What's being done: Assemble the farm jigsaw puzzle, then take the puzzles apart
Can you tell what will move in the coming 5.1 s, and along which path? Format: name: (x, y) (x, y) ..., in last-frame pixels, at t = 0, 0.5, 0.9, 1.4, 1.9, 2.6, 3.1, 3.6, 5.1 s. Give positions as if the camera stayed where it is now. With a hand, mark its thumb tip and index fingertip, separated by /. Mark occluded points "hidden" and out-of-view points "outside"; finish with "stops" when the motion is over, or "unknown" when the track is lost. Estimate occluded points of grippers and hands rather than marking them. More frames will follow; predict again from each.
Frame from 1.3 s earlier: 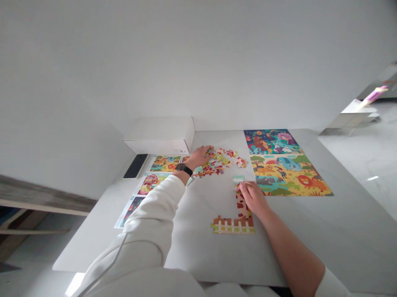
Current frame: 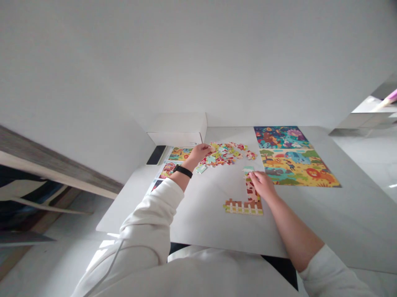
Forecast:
yellow puzzle piece: (210, 148) (221, 164) (228, 171) (231, 180) (232, 177) (193, 162) hidden hidden hidden
mint and lime green puzzle piece: (200, 169) (200, 169) (200, 169) (200, 169) (200, 169) (200, 169) (204, 168) (214, 168) (234, 181)
left hand: (214, 149)/(211, 150) (221, 170)/(217, 171) (228, 177)/(224, 177) (231, 180)/(230, 176) (231, 179)/(226, 179) (195, 164)/(193, 161) (202, 173)/(198, 170) (213, 169)/(209, 168) (233, 189)/(234, 178)
right hand: (250, 172)/(248, 179) (247, 169)/(245, 168) (234, 174)/(235, 171) (235, 176)/(232, 172) (233, 176)/(236, 176) (251, 166)/(247, 168) (267, 161)/(263, 165) (258, 163)/(255, 167) (234, 181)/(237, 184)

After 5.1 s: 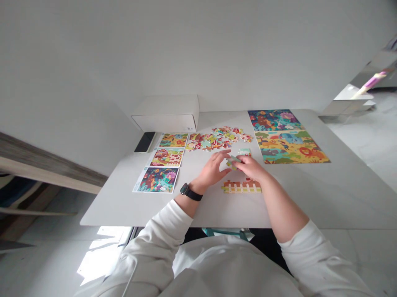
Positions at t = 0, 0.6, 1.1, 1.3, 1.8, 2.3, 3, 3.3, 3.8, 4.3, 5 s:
mint and lime green puzzle piece: (231, 163) (224, 154) (225, 157) (224, 157) (224, 157) (224, 157) hidden hidden hidden (226, 156) (226, 156)
mint green puzzle piece: hidden hidden hidden hidden hidden (204, 143) (232, 151) (232, 151) (230, 151) (235, 155) (233, 155)
left hand: (230, 170)/(231, 159) (224, 158)/(225, 154) (222, 159)/(223, 156) (209, 148)/(209, 143) (204, 148)/(205, 144) (209, 145)/(206, 139) (231, 152)/(224, 151) (230, 151)/(224, 156) (228, 150)/(224, 157) (222, 160)/(226, 156) (219, 161)/(226, 159)
right hand: (231, 162)/(234, 166) (241, 157)/(238, 152) (240, 163)/(238, 157) (240, 161)/(238, 156) (248, 150)/(246, 147) (247, 148)/(246, 146) (236, 152)/(237, 157) (235, 152)/(236, 153) (235, 157)/(232, 153) (242, 158)/(235, 155) (240, 159)/(232, 156)

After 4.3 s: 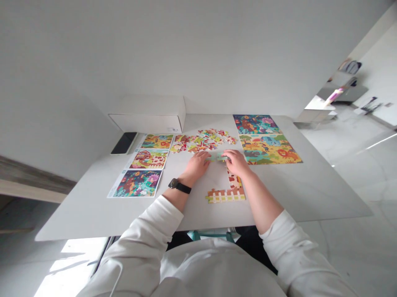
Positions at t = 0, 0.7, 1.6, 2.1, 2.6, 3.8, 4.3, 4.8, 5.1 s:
left hand: (207, 162)/(211, 158) (205, 163)/(211, 161) (208, 162)/(215, 160) (209, 162)/(216, 160) (209, 162)/(216, 160) (214, 165)/(220, 161) (211, 161)/(217, 156) (208, 159)/(212, 156) (204, 151)/(206, 145)
right hand: (227, 160)/(220, 157) (225, 160)/(217, 158) (229, 160)/(225, 155) (223, 162)/(220, 154) (223, 160)/(219, 151) (225, 160)/(221, 158) (227, 154)/(224, 152) (241, 146)/(234, 165) (241, 145)/(229, 159)

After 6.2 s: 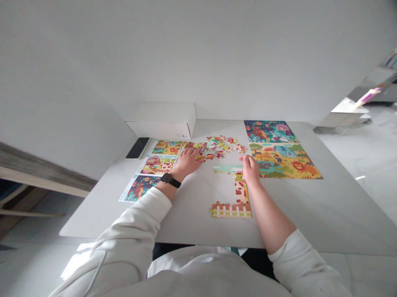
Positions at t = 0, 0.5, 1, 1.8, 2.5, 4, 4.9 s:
orange and yellow puzzle piece: (200, 158) (200, 166) (201, 166) (206, 166) stops
left hand: (201, 159)/(201, 149) (198, 166)/(198, 158) (197, 169)/(197, 166) (190, 162)/(194, 155) (201, 162)/(204, 157) (200, 168)/(203, 161) (224, 155)/(229, 151)
right hand: (245, 155)/(239, 159) (229, 173)/(224, 165) (229, 174)/(225, 166) (235, 174)/(227, 169) (235, 166)/(231, 165) (236, 166)/(232, 166) (236, 163)/(232, 164)

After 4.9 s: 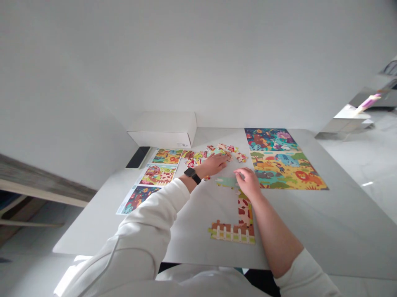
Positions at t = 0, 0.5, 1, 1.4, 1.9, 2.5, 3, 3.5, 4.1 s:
mint puzzle piece with red and white patch: hidden (216, 153) (211, 160) (214, 171) (212, 175) (212, 184) (213, 185) (214, 184) (219, 183)
left hand: (225, 164)/(230, 159) (219, 155)/(213, 152) (212, 164)/(210, 158) (213, 178)/(211, 169) (208, 180)/(211, 170) (208, 187)/(211, 183) (210, 188)/(217, 184) stops
right hand: (238, 173)/(233, 174) (238, 173)/(234, 174) (234, 176)/(231, 176) (233, 181)/(229, 179) (230, 184)/(226, 180) (231, 188)/(227, 183) (230, 187)/(226, 183) (230, 187)/(225, 183) (248, 180)/(245, 173)

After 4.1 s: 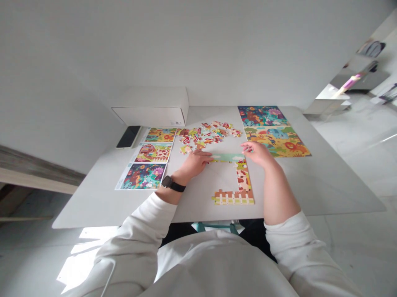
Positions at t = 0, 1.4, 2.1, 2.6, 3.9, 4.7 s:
red and orange puzzle piece: hidden hidden hidden hidden (200, 133) (214, 155)
left hand: (204, 161)/(214, 161) (204, 158)/(206, 155) (200, 155)/(204, 149) (195, 153)/(199, 149) (206, 143)/(207, 137) (209, 157)/(210, 149)
right hand: (242, 152)/(239, 147) (240, 158)/(237, 152) (240, 152)/(238, 150) (239, 151)/(238, 149) (240, 147)/(236, 146) (223, 153)/(222, 149)

